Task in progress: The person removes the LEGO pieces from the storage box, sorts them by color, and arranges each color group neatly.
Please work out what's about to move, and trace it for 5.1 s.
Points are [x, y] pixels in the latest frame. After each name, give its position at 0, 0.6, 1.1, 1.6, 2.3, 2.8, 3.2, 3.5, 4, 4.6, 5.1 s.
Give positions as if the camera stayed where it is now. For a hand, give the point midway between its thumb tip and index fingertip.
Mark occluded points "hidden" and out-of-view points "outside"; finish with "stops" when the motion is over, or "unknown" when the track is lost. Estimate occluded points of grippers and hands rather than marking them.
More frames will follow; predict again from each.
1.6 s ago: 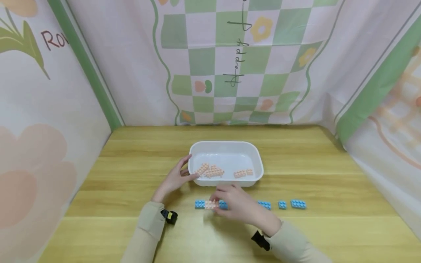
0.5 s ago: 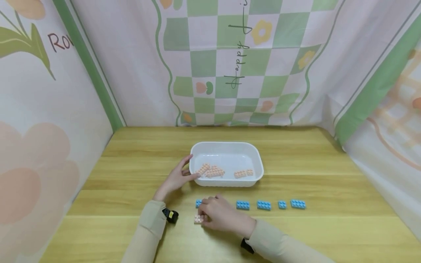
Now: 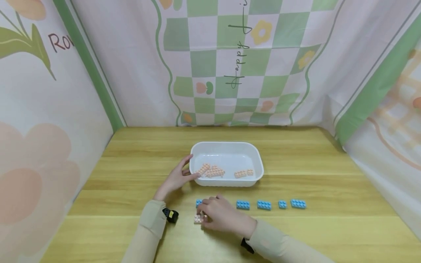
long peach LEGO piece with pegs: [215, 173] [215, 173] [215, 173] [215, 173] [215, 173] [214, 173] [215, 172] [215, 170] [215, 165] [222, 165] [228, 193]
right hand: [208, 219] [230, 167] [234, 164] [230, 170] [229, 172] [229, 172] [229, 172] [229, 170] [229, 165] [235, 167] [243, 195]

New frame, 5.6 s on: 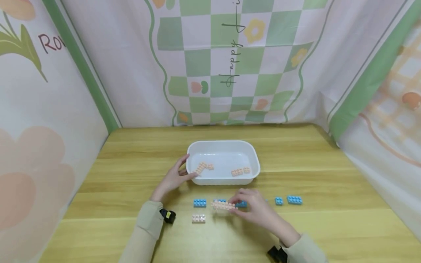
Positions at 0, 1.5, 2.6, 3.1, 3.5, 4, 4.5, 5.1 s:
long peach LEGO piece with pegs: [224, 207] [222, 219] stops
right hand: [238, 207] [236, 220] [244, 194] [243, 172] [234, 166] [228, 161] [222, 161] [219, 165]

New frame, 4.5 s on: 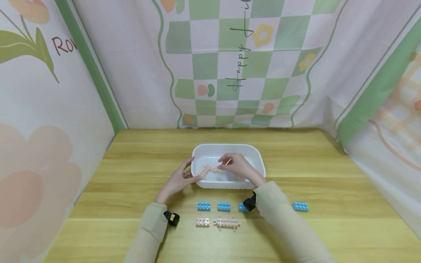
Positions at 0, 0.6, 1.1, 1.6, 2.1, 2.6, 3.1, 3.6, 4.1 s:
small peach square LEGO brick: [215, 170] [215, 170] [216, 170] [215, 169] [215, 164] [219, 160] [227, 162] [234, 169] [245, 183]
right hand: [228, 164] [224, 168] [224, 170] [225, 170] [224, 164] [227, 161] [235, 163] [242, 170] [252, 186]

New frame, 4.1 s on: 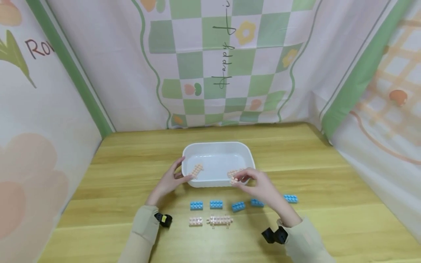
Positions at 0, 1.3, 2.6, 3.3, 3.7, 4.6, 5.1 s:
small peach square LEGO brick: [234, 180] [245, 212] [243, 220] stops
right hand: [242, 182] [252, 212] [252, 220] [258, 198] [258, 178] [241, 166] [238, 168]

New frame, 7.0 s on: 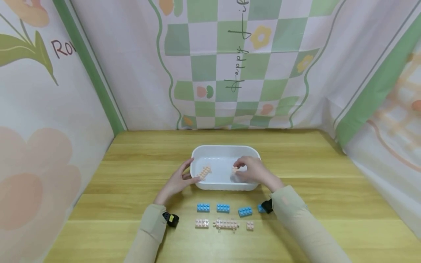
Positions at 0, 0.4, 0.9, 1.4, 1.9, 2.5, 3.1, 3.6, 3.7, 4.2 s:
small peach square LEGO brick: [235, 169] [236, 164] [244, 172] [255, 185] [263, 200] [266, 214] [266, 221] [264, 223] stops
right hand: [244, 170] [245, 165] [253, 172] [265, 187] [272, 202] [276, 216] [275, 222] [272, 225] stops

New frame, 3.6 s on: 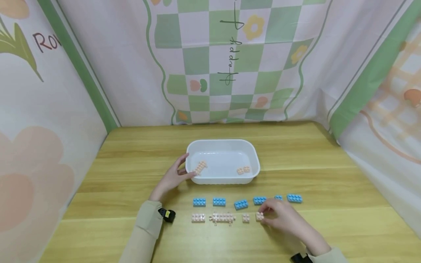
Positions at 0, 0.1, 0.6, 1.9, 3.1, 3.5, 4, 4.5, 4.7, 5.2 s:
right hand: [268, 217] [267, 217] [267, 218] [273, 202] [219, 164] [212, 164] [208, 164] [209, 165] [211, 167] [212, 168]

